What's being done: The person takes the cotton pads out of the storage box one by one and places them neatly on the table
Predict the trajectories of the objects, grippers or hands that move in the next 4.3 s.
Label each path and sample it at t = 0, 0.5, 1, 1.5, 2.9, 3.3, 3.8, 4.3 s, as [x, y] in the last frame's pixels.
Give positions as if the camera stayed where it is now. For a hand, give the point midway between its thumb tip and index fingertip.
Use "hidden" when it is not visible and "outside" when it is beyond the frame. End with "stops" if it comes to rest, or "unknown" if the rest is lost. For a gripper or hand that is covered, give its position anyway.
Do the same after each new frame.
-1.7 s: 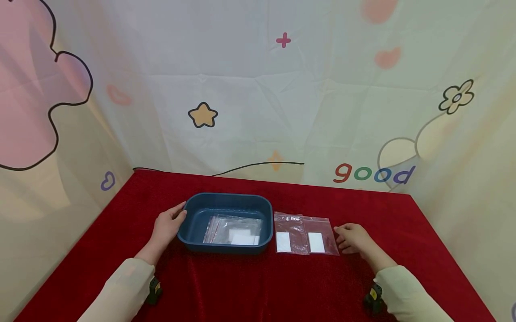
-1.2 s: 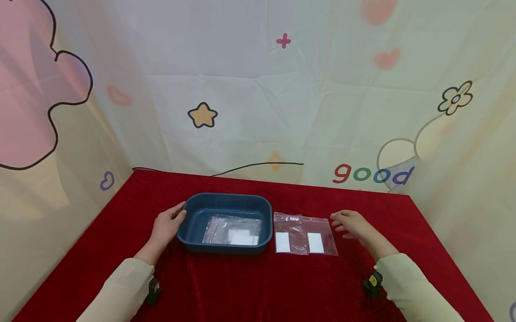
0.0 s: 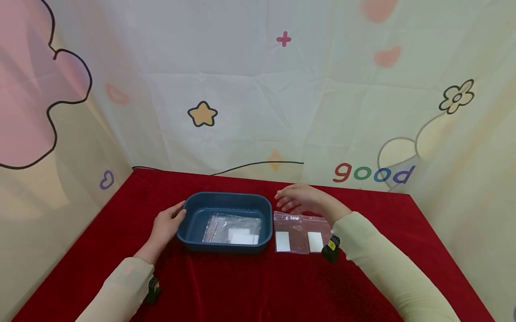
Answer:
small clear zip bag with cotton pad: [235, 229] [235, 229] [235, 229] [235, 229] [234, 230] [235, 229] [233, 223] [230, 216]
right hand: [278, 194] [260, 193] [249, 195] [240, 198] [239, 218] [238, 218] [237, 212] [237, 203]

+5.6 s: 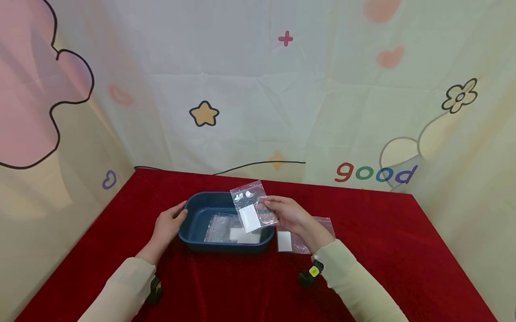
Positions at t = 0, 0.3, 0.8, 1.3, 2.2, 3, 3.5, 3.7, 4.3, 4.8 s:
small clear zip bag with cotton pad: [253, 207] [264, 212] [291, 212] [312, 214] [346, 226] [349, 232] stops
right hand: [264, 198] [273, 203] [296, 203] [317, 206] [347, 217] [349, 224] [353, 227] stops

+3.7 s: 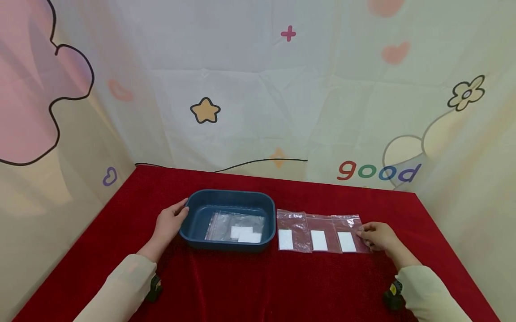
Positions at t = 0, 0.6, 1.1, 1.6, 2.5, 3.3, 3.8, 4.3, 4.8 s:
right hand: [354, 227] [356, 227] [357, 228] [360, 226] [334, 186] [281, 178] [262, 176] [247, 182] [239, 194]

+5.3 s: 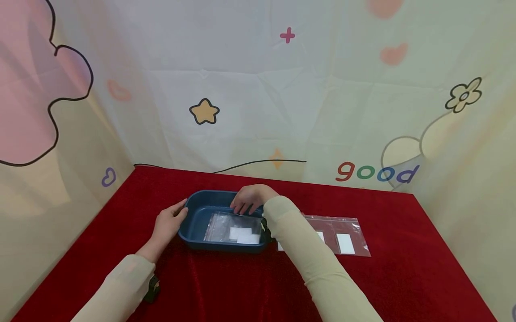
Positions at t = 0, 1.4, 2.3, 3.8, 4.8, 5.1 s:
large clear zip bag with cotton pad: [233, 228] [234, 226] [238, 217] [242, 199] [274, 211] [282, 220]
right hand: [236, 204] [237, 212] [235, 199] [243, 183] [277, 191] [286, 200]

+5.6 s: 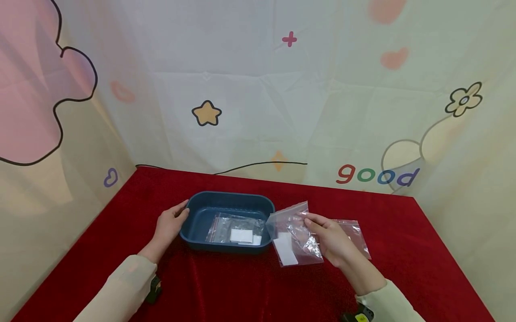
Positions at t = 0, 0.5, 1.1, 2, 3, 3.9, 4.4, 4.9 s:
large clear zip bag with cotton pad: [294, 235] [304, 261] [292, 279] [299, 291] stops
right hand: [298, 215] [308, 238] [299, 253] [313, 277] [313, 263] [302, 225] [289, 206] [272, 193]

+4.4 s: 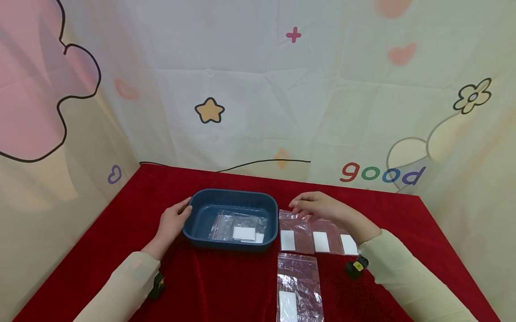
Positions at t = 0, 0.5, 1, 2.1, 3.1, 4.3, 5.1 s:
small clear zip bag with cotton pad: [239, 227] [239, 227] [239, 227] [239, 227] [238, 227] [234, 213] [235, 199]
right hand: [292, 204] [275, 192] [257, 194] [238, 200] [237, 212] [235, 199] [242, 183]

